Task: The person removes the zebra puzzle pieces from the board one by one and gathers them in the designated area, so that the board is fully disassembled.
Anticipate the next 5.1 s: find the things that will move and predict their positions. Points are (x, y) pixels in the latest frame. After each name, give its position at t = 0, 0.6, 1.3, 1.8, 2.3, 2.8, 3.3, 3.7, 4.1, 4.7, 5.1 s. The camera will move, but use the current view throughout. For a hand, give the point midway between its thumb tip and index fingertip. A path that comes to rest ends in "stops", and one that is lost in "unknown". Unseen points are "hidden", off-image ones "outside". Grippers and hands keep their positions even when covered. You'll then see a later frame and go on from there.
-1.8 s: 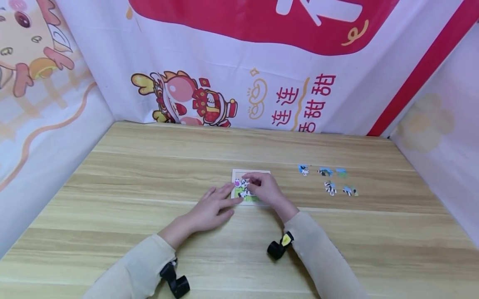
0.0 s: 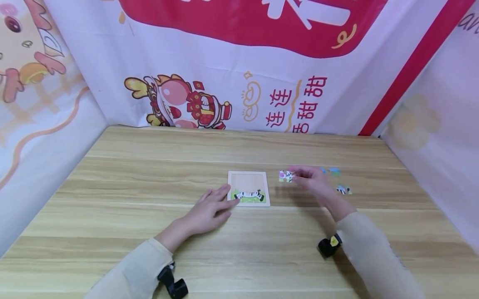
pink and white zebra puzzle piece: (286, 176) (306, 178) (307, 184) stops
right hand: (286, 173) (305, 176) (307, 180) (305, 181) (305, 182) (305, 180) (298, 176) (276, 180) (265, 184) (257, 193) (256, 195)

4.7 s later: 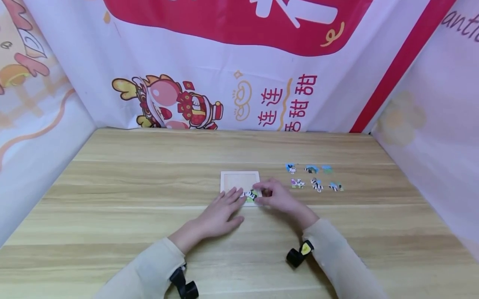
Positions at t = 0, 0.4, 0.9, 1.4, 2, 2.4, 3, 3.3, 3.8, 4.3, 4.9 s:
green zebra corner puzzle piece: (253, 196) (253, 196) (253, 196) (253, 195) (253, 195) (252, 194) (254, 193) (256, 189) (275, 182) (302, 180) (331, 185)
right hand: (250, 193) (249, 195) (249, 196) (249, 196) (250, 192) (250, 190) (252, 187) (255, 184) (274, 179) (301, 176) (329, 181)

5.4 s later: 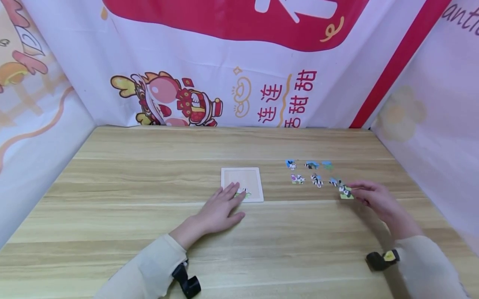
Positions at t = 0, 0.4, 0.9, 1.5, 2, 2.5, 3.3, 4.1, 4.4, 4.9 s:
right hand: (343, 189) (343, 194) (342, 195) (344, 194) (344, 188) (317, 176) (255, 178) (240, 193) stops

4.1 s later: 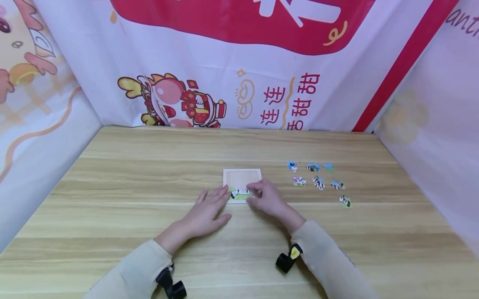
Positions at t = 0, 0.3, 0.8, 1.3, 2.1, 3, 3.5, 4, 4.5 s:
green and white zebra edge puzzle piece: (243, 194) (243, 194) (244, 193) (244, 193) (244, 193) (246, 191) (262, 187) (304, 185) (325, 192)
right hand: (242, 193) (242, 194) (243, 193) (243, 192) (244, 191) (246, 188) (263, 182) (302, 178) (322, 187)

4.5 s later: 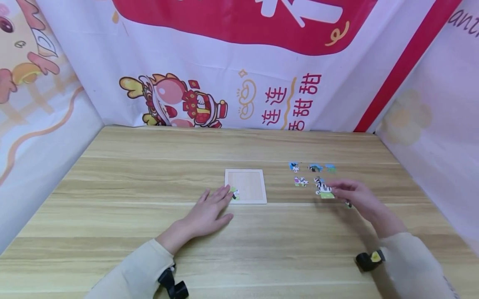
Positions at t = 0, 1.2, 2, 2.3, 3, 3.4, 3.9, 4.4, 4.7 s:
right hand: (324, 187) (326, 195) (327, 191) (328, 187) (280, 175) (249, 182) (233, 189) (230, 192) (229, 191)

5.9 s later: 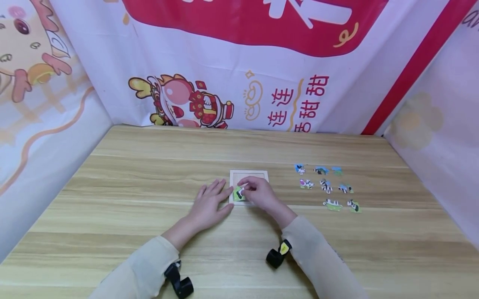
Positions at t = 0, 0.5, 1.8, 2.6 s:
green corner puzzle piece with black hoof: (239, 194) (244, 189) (310, 193) (310, 198)
right hand: (236, 189) (241, 185) (308, 187) (308, 194)

